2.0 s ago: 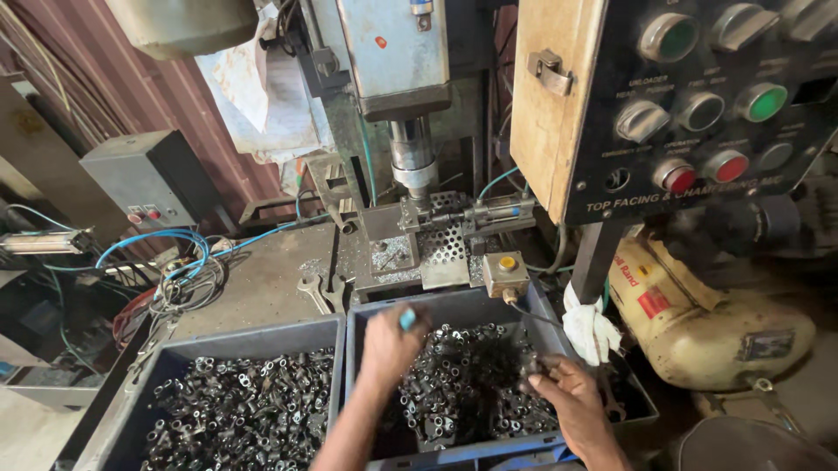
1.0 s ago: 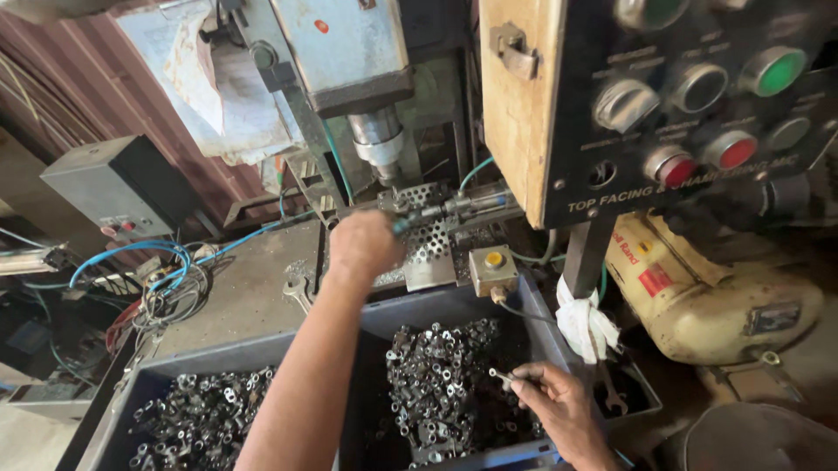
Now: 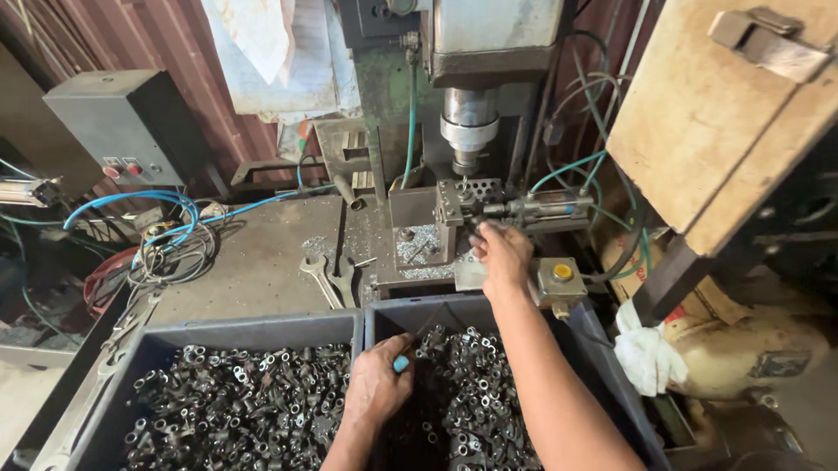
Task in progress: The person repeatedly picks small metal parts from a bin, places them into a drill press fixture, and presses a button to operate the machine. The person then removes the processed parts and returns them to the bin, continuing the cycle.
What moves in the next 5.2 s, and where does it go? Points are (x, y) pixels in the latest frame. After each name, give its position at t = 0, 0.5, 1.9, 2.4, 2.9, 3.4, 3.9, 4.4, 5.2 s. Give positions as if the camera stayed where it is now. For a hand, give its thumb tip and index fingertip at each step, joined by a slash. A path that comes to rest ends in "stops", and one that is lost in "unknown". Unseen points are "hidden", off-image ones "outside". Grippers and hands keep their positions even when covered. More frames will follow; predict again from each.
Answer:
blue-handled screwdriver: (410, 351) (410, 353) (325, 333) (325, 343) (326, 343) (325, 373) (507, 374) (491, 368) (447, 322)
small dark metal rocker part: (475, 229) (471, 217) (476, 207) stops
small dark metal rocker part: hidden hidden hidden hidden hidden (347, 361) (541, 408) (565, 397) (591, 369)
left hand: (407, 358)/(410, 336) (409, 356)/(410, 337) (330, 346)/(329, 329) (334, 378)/(333, 389) (334, 385)/(330, 387) (351, 368)/(339, 362) (527, 437)/(524, 412) (502, 407)/(481, 345) (455, 323)/(454, 312)
right hand: (484, 226)/(485, 224) (478, 221)/(477, 215) (534, 405)/(548, 381) (539, 411)/(547, 385) (535, 408)/(544, 388) (532, 407)/(538, 378) (534, 421)/(523, 397) (564, 377)/(557, 378) (585, 374)/(582, 367)

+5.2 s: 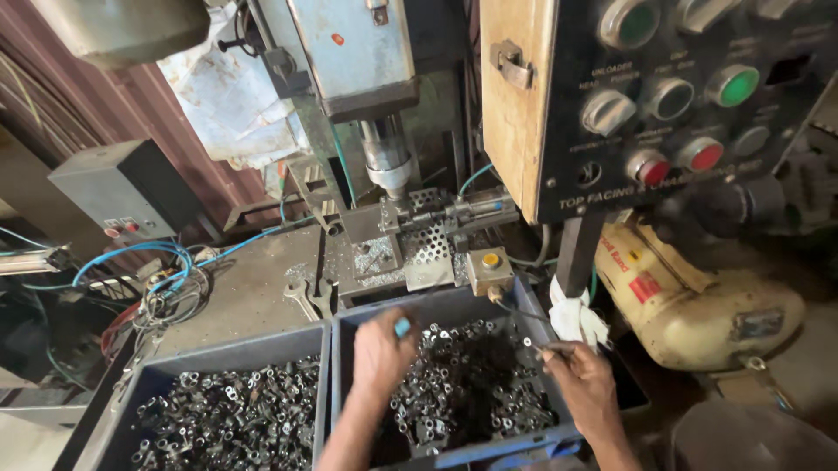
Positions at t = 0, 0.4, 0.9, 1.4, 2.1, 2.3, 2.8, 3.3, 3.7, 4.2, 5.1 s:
blue-handled screwdriver: (406, 323) (403, 231) (366, 311) (386, 357) (388, 356) (388, 352) (387, 345) (329, 354) (311, 363) (304, 368) (292, 377)
small dark metal rocker part: (411, 218) (411, 218) (409, 285) hidden hidden hidden hidden hidden hidden hidden hidden
small dark metal rocker part: (542, 348) (542, 353) (542, 349) (441, 262) (421, 230) (413, 218) stops
left hand: (413, 323)/(412, 314) (383, 234)/(383, 238) (372, 315)/(372, 305) (385, 363)/(386, 347) (388, 359)/(388, 346) (387, 357)/(387, 344) (386, 355)/(383, 339) (338, 353)/(335, 335) (319, 396)/(326, 398) (317, 400)/(315, 404) (327, 376)/(320, 376)
right hand: (546, 356)/(544, 350) (547, 363)/(544, 355) (552, 357)/(549, 350) (458, 262)/(457, 259) (432, 229)/(435, 225) (462, 267)/(470, 246) (480, 278)/(492, 238) (500, 390)/(502, 356) (506, 398)/(509, 367) (506, 396)/(510, 368) (501, 393)/(507, 367)

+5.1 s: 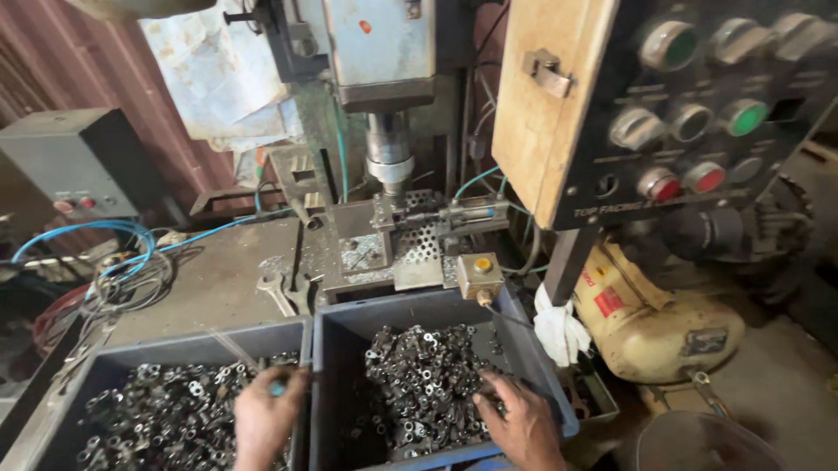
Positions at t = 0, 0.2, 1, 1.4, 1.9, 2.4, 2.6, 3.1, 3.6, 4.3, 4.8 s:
blue-handled screwdriver: (263, 374) (355, 365) (435, 367) (379, 305) (391, 238) (365, 265) (343, 331) (361, 355) (362, 358) (360, 350) (322, 339)
small dark metal rocker part: (409, 216) (409, 216) (409, 216) (409, 216) (409, 216) (406, 263) hidden hidden hidden hidden hidden
small dark metal rocker part: (300, 370) (392, 374) (501, 375) (508, 373) (506, 368) (505, 375) (501, 372) (427, 278) (414, 231) (408, 216) (408, 216)
left hand: (302, 375)/(293, 374) (391, 377)/(397, 373) (458, 399)/(426, 349) (383, 309)/(385, 294) (374, 242)/(370, 245) (373, 273)/(375, 265) (352, 334)/(350, 323) (359, 359)/(361, 344) (362, 360)/(363, 345) (360, 354)/(359, 338) (334, 335)/(331, 321)
right hand: (479, 398)/(485, 373) (477, 401)/(482, 365) (496, 384)/(497, 367) (508, 384)/(505, 358) (497, 388)/(504, 352) (492, 390)/(495, 371) (491, 392)/(493, 374) (450, 280)/(445, 277) (428, 227)/(429, 228) (478, 277)/(485, 261) (494, 378)/(500, 352)

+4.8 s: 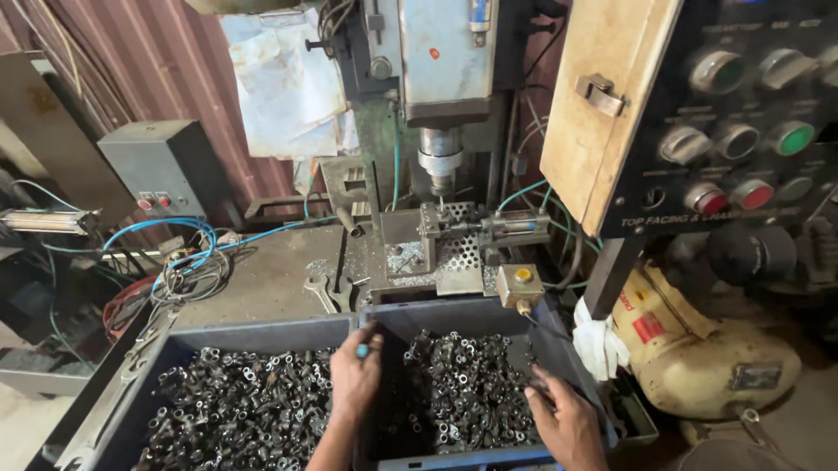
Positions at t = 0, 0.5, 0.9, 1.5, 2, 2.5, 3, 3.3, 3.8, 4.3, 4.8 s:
blue-handled screwdriver: (364, 340) (319, 367) (317, 382) (322, 390) (315, 387) (321, 373) (487, 387) (481, 384) (434, 327) (446, 247) (401, 330)
small dark metal rocker part: (453, 225) (453, 225) (453, 225) (453, 225) (453, 225) (453, 225) (453, 225) (453, 225) (453, 225) (453, 225) (448, 309)
small dark metal rocker part: hidden hidden hidden hidden hidden (344, 375) (509, 399) (530, 387) (550, 383) (546, 389) (544, 381)
left hand: (376, 338)/(373, 324) (322, 400)/(324, 407) (327, 410)/(327, 415) (324, 406)/(322, 415) (318, 401)/(319, 406) (343, 380)/(340, 365) (509, 405)/(498, 400) (495, 398)/(489, 384) (440, 337)/(439, 326) (433, 253)/(422, 252) (407, 332)/(407, 323)
right hand: (529, 392)/(536, 367) (523, 399)/(529, 377) (524, 400)/(530, 377) (519, 395)/(526, 374) (490, 403)/(497, 382) (490, 412)/(497, 385) (510, 427)/(504, 401) (530, 406)/(532, 391) (554, 402)/(556, 393) (547, 413)/(547, 403) (548, 399)/(547, 387)

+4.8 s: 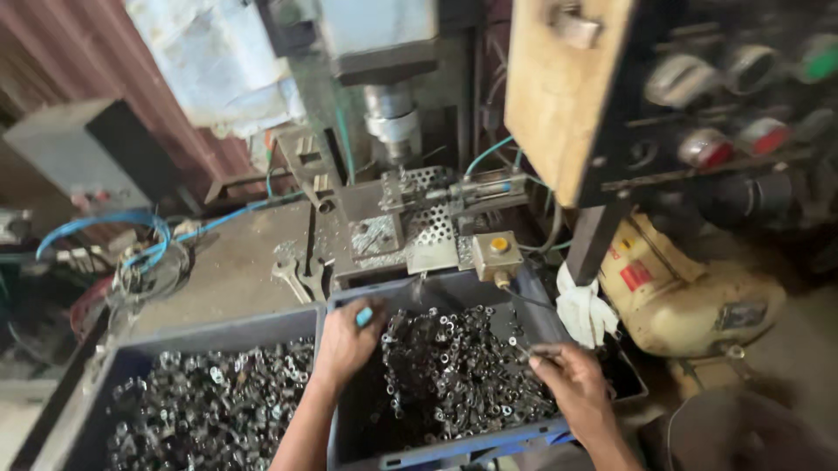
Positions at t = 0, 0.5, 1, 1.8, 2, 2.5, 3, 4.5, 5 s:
blue-handled screwdriver: (375, 310) (377, 339) (380, 340) (376, 334) (375, 329) (321, 332) (305, 385) (403, 352) (419, 343)
small dark metal rocker part: (526, 351) (425, 236) (424, 211) (415, 195) stops
left hand: (381, 311)/(380, 301) (378, 342)/(377, 328) (382, 344)/(379, 330) (378, 337)/(376, 323) (380, 332)/(376, 321) (325, 335)/(323, 318) (313, 416)/(311, 418) (445, 371)/(432, 372) (451, 385)/(441, 362)
right hand: (533, 363)/(532, 351) (450, 234)/(451, 231) (443, 210)/(447, 205) (460, 244)/(468, 223) (500, 253)/(508, 231) (509, 327)/(525, 290) (506, 377)/(510, 348) (459, 374)/(453, 367) (463, 350)/(460, 352)

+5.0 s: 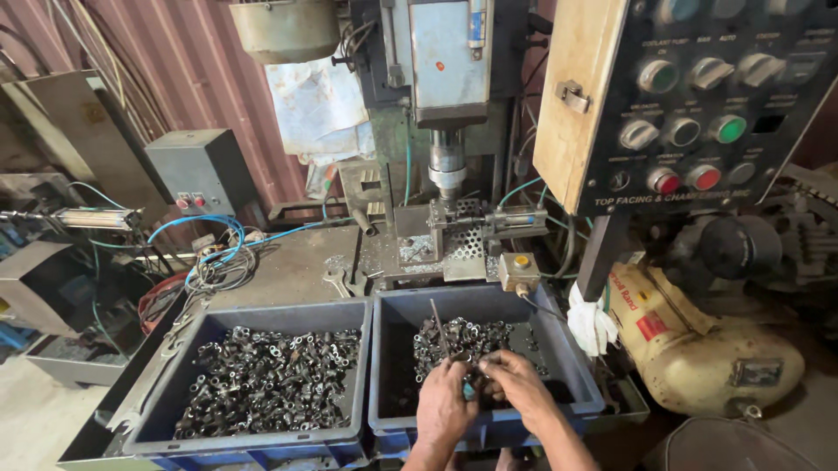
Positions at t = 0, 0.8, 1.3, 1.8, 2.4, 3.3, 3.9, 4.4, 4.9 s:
blue-handled screwdriver: (448, 351) (463, 337) (452, 338) (453, 344) (452, 361) (426, 295) (419, 357) (422, 355) (421, 348)
small dark metal rocker part: (481, 370) (517, 455) (491, 470) (514, 428) (544, 371) (534, 379) (471, 258) (465, 238) (459, 225)
left hand: (473, 391)/(466, 369) (487, 367)/(483, 351) (475, 366)/(472, 348) (473, 383)/(463, 339) (454, 370)/(453, 360) (422, 304)/(428, 293) (415, 363)/(418, 346) (417, 365)/(423, 346) (417, 358)/(420, 340)
right hand: (484, 367)/(482, 369) (522, 455)/(515, 427) outside/(483, 443) outside (537, 388)/(536, 382) (522, 393)/(524, 390) (483, 257)/(484, 255) (479, 236)/(480, 235) (526, 278)/(533, 261)

